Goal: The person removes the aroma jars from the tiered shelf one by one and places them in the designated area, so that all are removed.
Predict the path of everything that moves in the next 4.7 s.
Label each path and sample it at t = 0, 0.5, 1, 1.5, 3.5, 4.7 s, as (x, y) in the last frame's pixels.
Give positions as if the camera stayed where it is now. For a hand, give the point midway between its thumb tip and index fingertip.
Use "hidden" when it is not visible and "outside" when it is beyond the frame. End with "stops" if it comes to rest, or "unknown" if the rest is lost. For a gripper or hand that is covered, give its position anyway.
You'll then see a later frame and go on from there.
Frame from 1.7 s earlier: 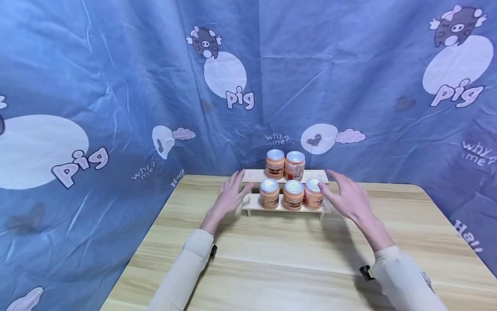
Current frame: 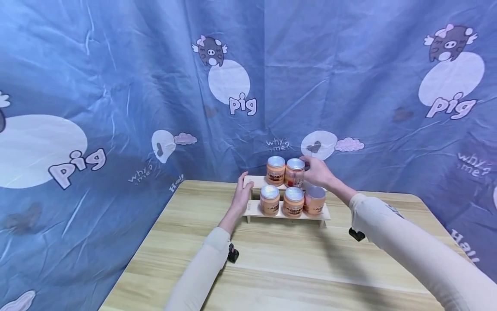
orange aroma jar with silver lid: (294, 172) (304, 171) (331, 172) (366, 182) (410, 208) (409, 212)
right hand: (302, 166) (310, 163) (341, 167) (377, 178) (426, 199) (366, 176)

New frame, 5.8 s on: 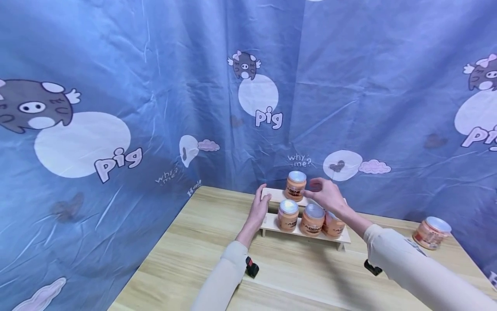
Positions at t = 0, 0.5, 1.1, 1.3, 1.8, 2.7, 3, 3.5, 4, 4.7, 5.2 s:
orange aroma jar with silver lid: (295, 186) (296, 186) (296, 186) (295, 186) (298, 187) (337, 189) (353, 194) (377, 202) (388, 215) (401, 228) (404, 229)
right hand: (312, 188) (303, 189) (304, 189) (305, 188) (307, 189) (348, 193) (364, 197) (389, 206) (403, 222) (415, 235) (418, 233)

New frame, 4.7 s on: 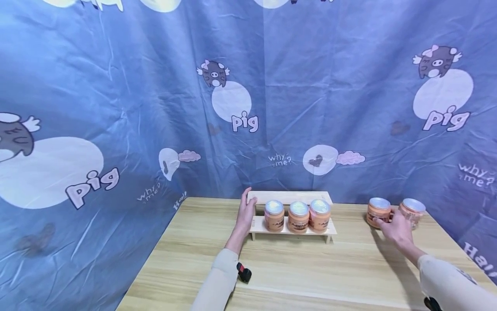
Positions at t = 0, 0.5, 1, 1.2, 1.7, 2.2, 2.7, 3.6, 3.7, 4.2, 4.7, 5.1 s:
orange aroma jar with silver lid: (319, 215) (319, 215) (319, 215) (319, 215) (319, 216) (319, 216) (326, 214) (363, 218) stops
right hand: (391, 217) (393, 216) (361, 205) (344, 212) (332, 217) (329, 219) (337, 216) (373, 221) (374, 222) (373, 223) (373, 209) (326, 214)

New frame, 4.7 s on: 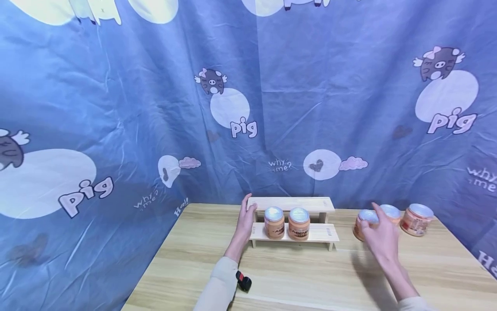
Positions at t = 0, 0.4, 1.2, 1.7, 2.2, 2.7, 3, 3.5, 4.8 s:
orange aroma jar with silver lid: (299, 224) (299, 224) (299, 224) (300, 224) (309, 220) (332, 217) (355, 219) (391, 227) (390, 239)
right hand: (376, 215) (328, 220) (309, 230) (310, 229) (320, 225) (344, 223) (366, 225) (404, 236) (409, 235)

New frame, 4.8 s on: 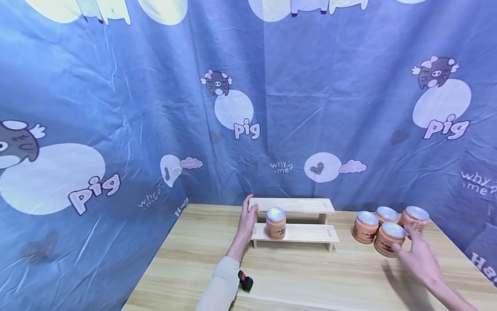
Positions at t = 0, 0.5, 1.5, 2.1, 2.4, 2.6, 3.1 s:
orange aroma jar with silver lid: (276, 223) (276, 223) (277, 222) (277, 224) (284, 226) (296, 226) hidden
right hand: (407, 235) (353, 225) (284, 221) (282, 223) (291, 223) (303, 223) unknown

